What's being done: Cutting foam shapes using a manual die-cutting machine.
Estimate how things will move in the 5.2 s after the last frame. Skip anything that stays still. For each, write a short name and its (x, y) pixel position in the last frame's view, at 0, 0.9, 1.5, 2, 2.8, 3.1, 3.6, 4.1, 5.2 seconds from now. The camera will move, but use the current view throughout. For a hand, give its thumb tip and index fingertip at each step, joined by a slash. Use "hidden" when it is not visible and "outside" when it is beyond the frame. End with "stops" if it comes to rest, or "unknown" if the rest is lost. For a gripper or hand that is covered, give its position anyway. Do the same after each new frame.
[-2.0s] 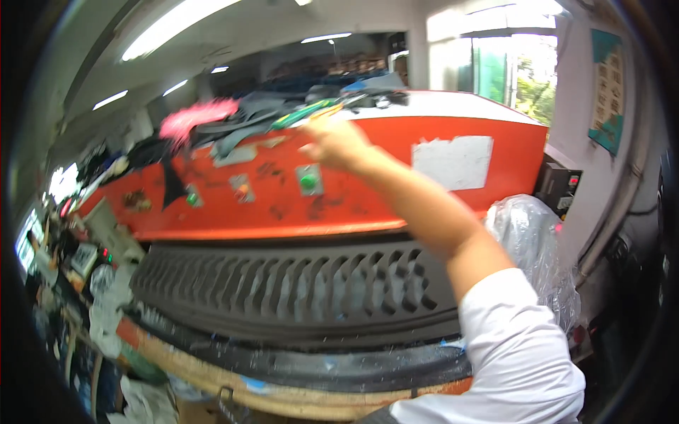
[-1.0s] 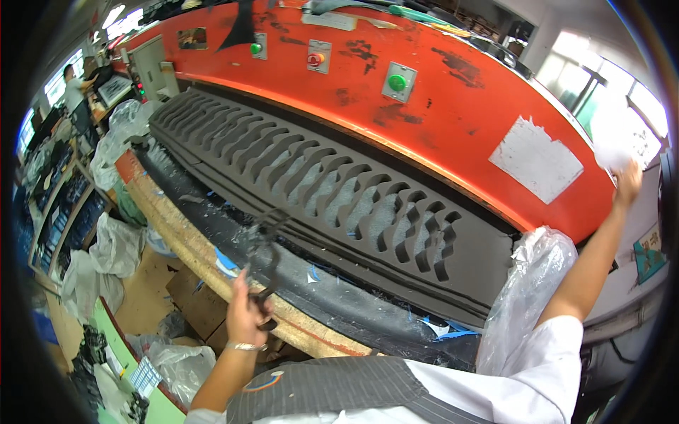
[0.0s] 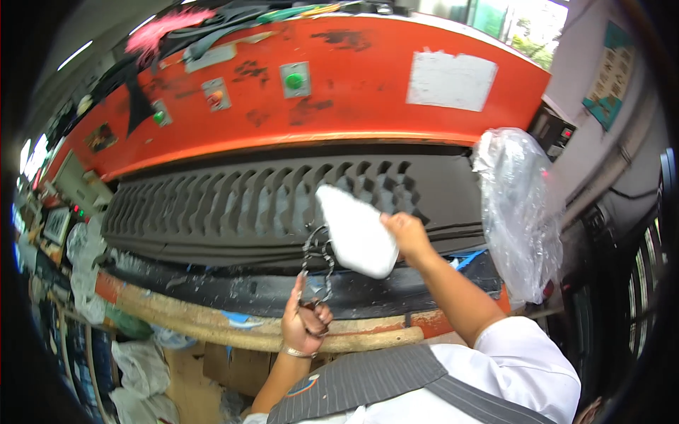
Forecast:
curved metal cutting die: (316, 276) (459, 185) (445, 176) (435, 169) hidden hidden hidden hidden (434, 144)
left hand: (293, 291)/(302, 275) (433, 180)/(436, 163) (427, 211)/(430, 195) (423, 202)/(423, 183) (119, 122)/(112, 140) (169, 123)/(150, 127) (391, 227)/(387, 222) (402, 237)/(384, 238) (439, 179)/(435, 175)
right hand: (382, 216)/(385, 229) (482, 216)/(469, 190) (442, 211)/(446, 196) (434, 198)/(440, 185) (307, 76)/(317, 69) (314, 117)/(323, 104) (454, 184)/(463, 172) (419, 258)/(420, 227) (432, 171)/(422, 161)

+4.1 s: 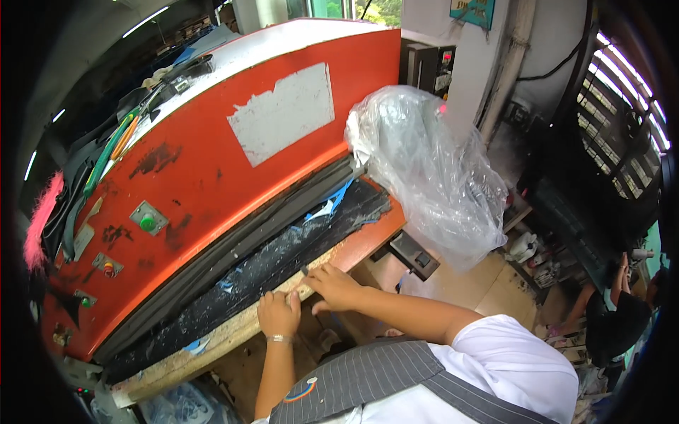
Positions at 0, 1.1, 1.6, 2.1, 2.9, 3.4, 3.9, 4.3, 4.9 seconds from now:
curved metal cutting die: hidden (291, 182) (306, 148) (310, 169) (274, 169) hidden hidden hidden hidden
left hand: (296, 295)/(285, 298) (312, 210)/(308, 207) (311, 199)/(305, 202) (303, 188)/(303, 177) (143, 250)/(133, 249) (98, 301)/(87, 295) (250, 293)/(251, 286) (277, 303)/(275, 299) (275, 296)/(272, 301)
right hand: (316, 303)/(306, 278) (306, 199)/(295, 188) (305, 163)/(306, 165) (339, 208)/(320, 178) (233, 215)/(224, 190) (154, 216)/(150, 199) (269, 310)/(262, 292) (295, 314)/(284, 296) (296, 304)/(288, 289)

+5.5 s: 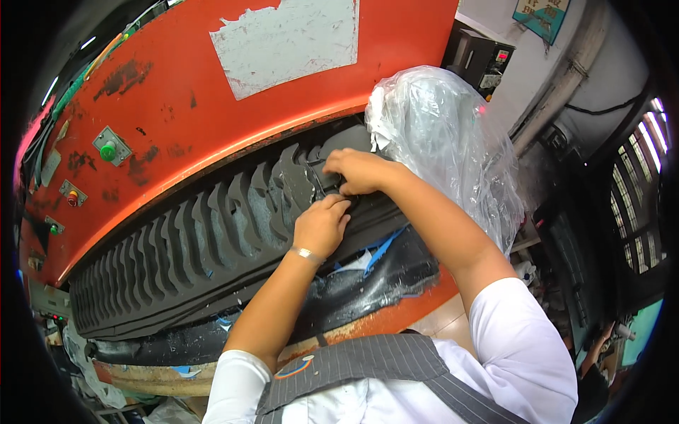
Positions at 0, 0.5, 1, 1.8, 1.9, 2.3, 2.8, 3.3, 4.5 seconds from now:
curved metal cutting die: (321, 182) (331, 170) (360, 161) (362, 170) (362, 170) (357, 179) hidden hidden hidden
left hand: (350, 216)/(348, 209) (350, 195)/(347, 190) (364, 215)/(350, 211) (328, 179)/(336, 162) (327, 180)/(336, 163) (321, 186)/(324, 170) (75, 279)/(66, 284) (104, 307)/(97, 298) (278, 339)/(275, 339)
right hand: (338, 191)/(327, 173) (340, 186)/(341, 182) (362, 160)/(351, 161) (382, 219)/(372, 179) (382, 219)/(372, 181) (397, 198)/(400, 166) (153, 278)/(144, 243) (164, 294)/(163, 279) (299, 354)/(297, 330)

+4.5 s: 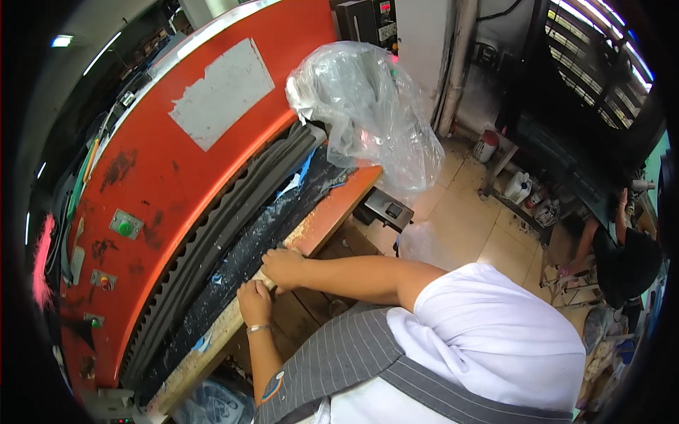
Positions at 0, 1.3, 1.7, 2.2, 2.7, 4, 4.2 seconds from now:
curved metal cutting die: hidden (326, 178) (333, 177) (346, 178) (327, 148) (324, 327) (318, 331)
left hand: (259, 285)/(259, 289) (336, 193)/(329, 197) (350, 204)/(354, 202) (360, 205)/(356, 205) (336, 189)/(329, 186) (336, 356)/(299, 323) (320, 363)/(298, 335)
right hand: (281, 296)/(273, 274) (358, 190)/(357, 193) (368, 202)/(371, 204) (374, 204)/(375, 202) (342, 130)/(344, 132) (363, 361)/(337, 356) (353, 370)/(337, 369)

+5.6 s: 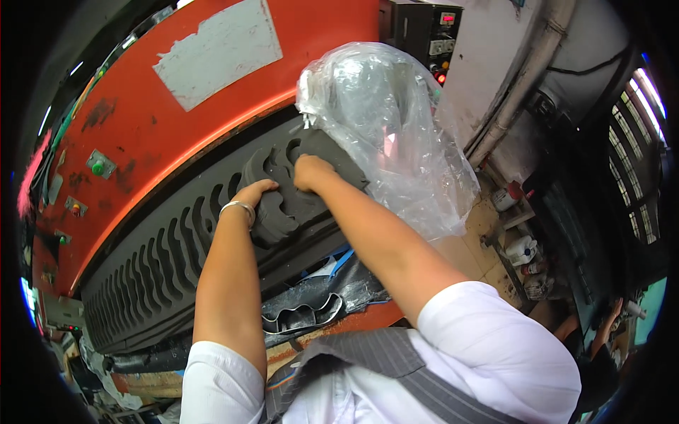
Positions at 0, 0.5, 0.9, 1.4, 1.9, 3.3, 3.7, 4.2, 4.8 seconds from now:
curved metal cutting die: (303, 317) (303, 317) (303, 317) (303, 317) (303, 317) (303, 317) (279, 328) (269, 244) (300, 147)
bunch of cut gray foam pieces: (272, 195) (262, 207) (241, 209) (258, 176) (382, 87) hidden hidden hidden hidden
left hand: (275, 184)/(274, 195) (271, 201)/(261, 206) (247, 211)/(239, 204) (239, 185)/(224, 173) (414, 88)/(397, 70) (344, 260)/(337, 227) (225, 323)/(222, 316) (248, 354)/(248, 350) (243, 314)/(243, 310)
right hand: (301, 183)/(304, 165) (270, 181)/(282, 171) (262, 193)/(284, 168) (302, 152)/(309, 120) (373, 166)/(375, 150) (396, 184)/(394, 167) (286, 344)/(274, 307) (283, 265)/(253, 259) (323, 174)/(309, 155)

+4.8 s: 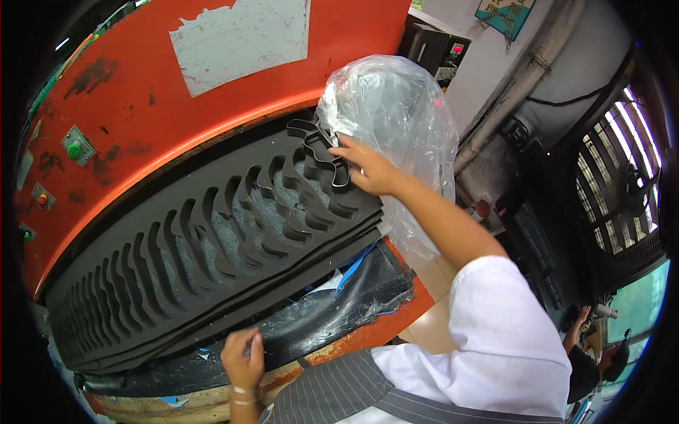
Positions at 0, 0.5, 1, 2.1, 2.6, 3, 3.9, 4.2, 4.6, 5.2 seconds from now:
curved metal cutting die: (321, 151) (336, 156) (331, 156) (332, 146) (336, 154) (340, 167) (291, 373) stops
stack of dark gray foam sheets: (202, 249) (202, 249) (202, 249) (202, 249) (202, 249) (202, 249) (202, 249) (186, 270) (182, 274) (180, 281)
left hand: (260, 335)/(259, 331) (341, 243)/(331, 217) (335, 247)/(328, 214) (344, 187)/(326, 174) (352, 209)/(342, 187) (343, 215)/(345, 194) (114, 326)/(112, 321) (107, 268)/(111, 282) (107, 249)/(120, 253) (118, 292)/(126, 294)
right hand: (348, 181)/(335, 160) (356, 198)/(365, 185) (348, 199)/(355, 184) (401, 179)/(401, 155) (359, 196)/(359, 154) (352, 211)/(364, 198) (323, 365)/(305, 353) (250, 205)/(277, 188) (256, 172)/(263, 192) (262, 204)/(280, 199)

